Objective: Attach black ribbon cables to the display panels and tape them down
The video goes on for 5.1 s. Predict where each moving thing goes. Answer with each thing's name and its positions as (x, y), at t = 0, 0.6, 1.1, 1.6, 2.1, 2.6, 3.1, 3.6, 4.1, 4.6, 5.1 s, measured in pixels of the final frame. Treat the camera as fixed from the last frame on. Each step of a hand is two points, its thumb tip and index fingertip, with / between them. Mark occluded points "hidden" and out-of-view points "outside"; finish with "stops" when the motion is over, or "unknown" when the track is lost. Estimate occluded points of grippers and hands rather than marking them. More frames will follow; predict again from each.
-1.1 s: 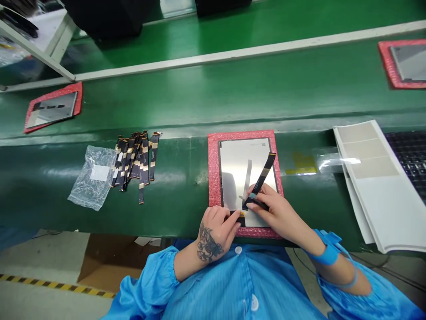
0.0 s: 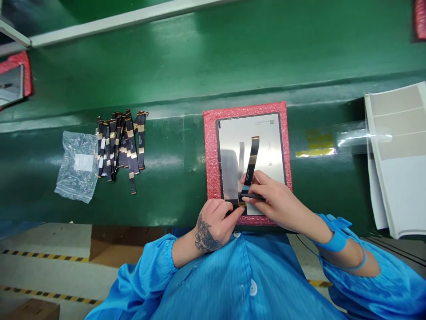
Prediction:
black ribbon cable: (251, 167) (243, 172) (237, 172) (243, 167) stops
black tweezers: (254, 196) (318, 174) (422, 138) (370, 139) (364, 147) (395, 152) (286, 203) (282, 204) stops
small piece of yellow tape: hidden hidden hidden hidden (315, 149) (332, 153) (245, 204) stops
left hand: (237, 214)/(243, 208) (233, 213)/(243, 204) (234, 211)/(250, 204) (303, 185)/(307, 162) (301, 182)/(307, 162) (304, 191)/(313, 164) (228, 210)/(235, 196) (231, 210)/(236, 196) (231, 210)/(235, 196) (229, 211)/(237, 201) (233, 213)/(242, 205)
right hand: (248, 196)/(247, 204) (291, 170)/(293, 173) outside/(373, 136) (355, 140)/(350, 139) (339, 146)/(342, 147) (379, 146)/(374, 152) (275, 201)/(284, 197) (266, 202)/(276, 200) stops

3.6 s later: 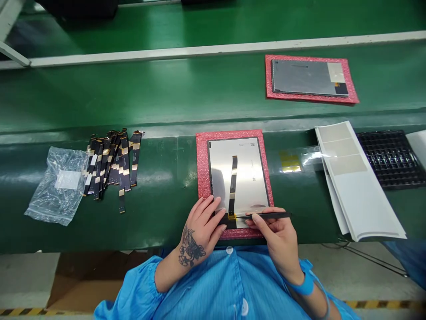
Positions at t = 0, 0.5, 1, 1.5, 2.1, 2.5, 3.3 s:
black tweezers: (266, 215) (267, 216) (266, 217) (266, 216) (276, 212) (278, 211) (293, 216)
left hand: (222, 225)/(226, 210) (222, 224)/(225, 210) (221, 226)/(227, 215) (224, 228)/(232, 218) (224, 231)/(230, 213) (233, 237)/(237, 213) (204, 231)/(206, 202)
right hand: (253, 214)/(261, 212) (253, 215)/(261, 212) (252, 215)/(260, 213) (251, 216)/(259, 213) (263, 208)/(271, 206) (265, 208)/(273, 206) (281, 211)/(284, 209)

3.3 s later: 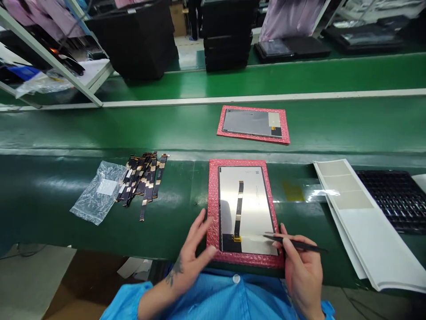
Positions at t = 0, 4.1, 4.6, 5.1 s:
display panel on pink bubble wrap: (253, 124) hidden hidden (239, 201)
black ribbon cable: hidden hidden (151, 181) (188, 190)
black tweezers: (296, 244) hidden hidden (280, 234)
left hand: (211, 245)/(214, 218) (158, 178)/(156, 175) (153, 179)/(151, 182) (192, 193)/(188, 191)

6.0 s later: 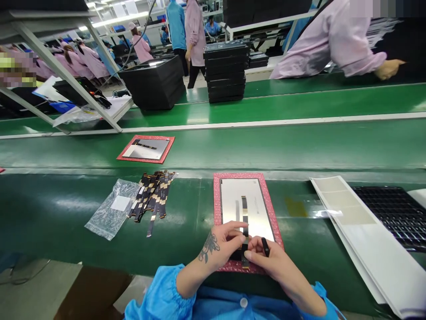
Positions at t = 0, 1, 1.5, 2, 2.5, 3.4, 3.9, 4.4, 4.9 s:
black ribbon cable: (245, 229) (240, 219) (242, 218) (241, 219) (237, 212) stops
black tweezers: (266, 247) (248, 233) (247, 235) (248, 231) (323, 207) (316, 195) (319, 195) stops
left hand: (248, 237)/(249, 227) (230, 256)/(240, 252) (231, 258)/(240, 250) (231, 260)/(240, 246) (234, 256)/(244, 243) (286, 229)/(284, 211) (293, 229)/(287, 206) (299, 230)/(294, 206) (299, 230)/(295, 206)
right hand: (243, 251)/(249, 253) (240, 234)/(245, 241) (241, 236)/(247, 244) (243, 230)/(245, 229) (325, 194)/(311, 204) (305, 191)/(309, 195) stops

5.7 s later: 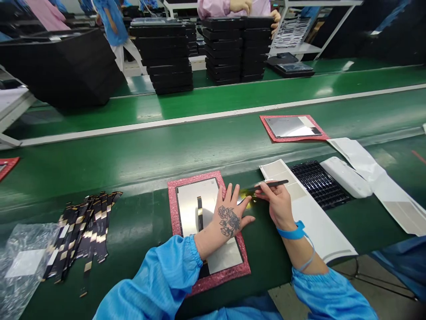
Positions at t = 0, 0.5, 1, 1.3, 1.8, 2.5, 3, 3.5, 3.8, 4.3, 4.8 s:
black tweezers: (270, 185) (275, 224) (232, 255) (230, 256) (231, 257) (231, 257) (231, 256) (231, 257) (245, 259) (239, 256) (239, 257)
small piece of yellow tape: (245, 193) (243, 222) (204, 261) (202, 261) (202, 261) (203, 261) (203, 259) (203, 259) (204, 259) (206, 253) (206, 259)
left hand: (255, 219)/(250, 196) (215, 235)/(215, 215) (194, 271)/(197, 251) (194, 271)/(196, 251) (195, 271)/(196, 251) (194, 273)/(199, 256) (197, 275)/(204, 260) (198, 277)/(205, 259) (199, 277)/(205, 260) (205, 280)/(211, 254) (207, 283)/(213, 259)
right hand: (261, 183)/(264, 184) (264, 221)/(270, 219) (222, 256)/(232, 250) (219, 256)/(230, 251) (218, 256)/(229, 252) (218, 256)/(229, 252) (219, 255)/(229, 252) (219, 255)/(228, 252) (230, 255)/(237, 250) (226, 254)/(231, 249) (226, 254)/(230, 248)

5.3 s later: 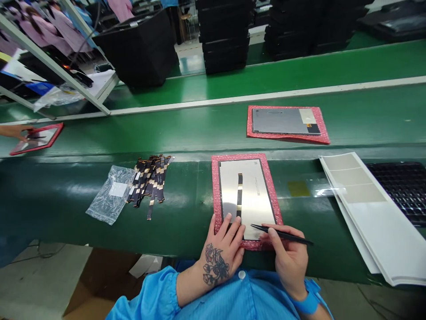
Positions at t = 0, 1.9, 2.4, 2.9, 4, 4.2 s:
display panel on pink bubble wrap: (245, 199) (172, 130) (161, 128) stops
display panel on pink bubble wrap: (286, 123) (256, 123) (252, 134) (246, 153) (248, 215) (247, 215)
black ribbon cable: hidden hidden hidden hidden (159, 182) (177, 186)
black tweezers: (282, 235) (292, 121) (289, 141) (284, 172) (290, 248) (281, 237)
left hand: (244, 248)/(246, 226) (156, 111)/(154, 108) (156, 155)/(153, 161) (164, 180)/(160, 181) (161, 176)/(157, 184) (180, 185)/(180, 191)
right hand: (271, 227)/(275, 226) (278, 129)/(288, 133) unknown

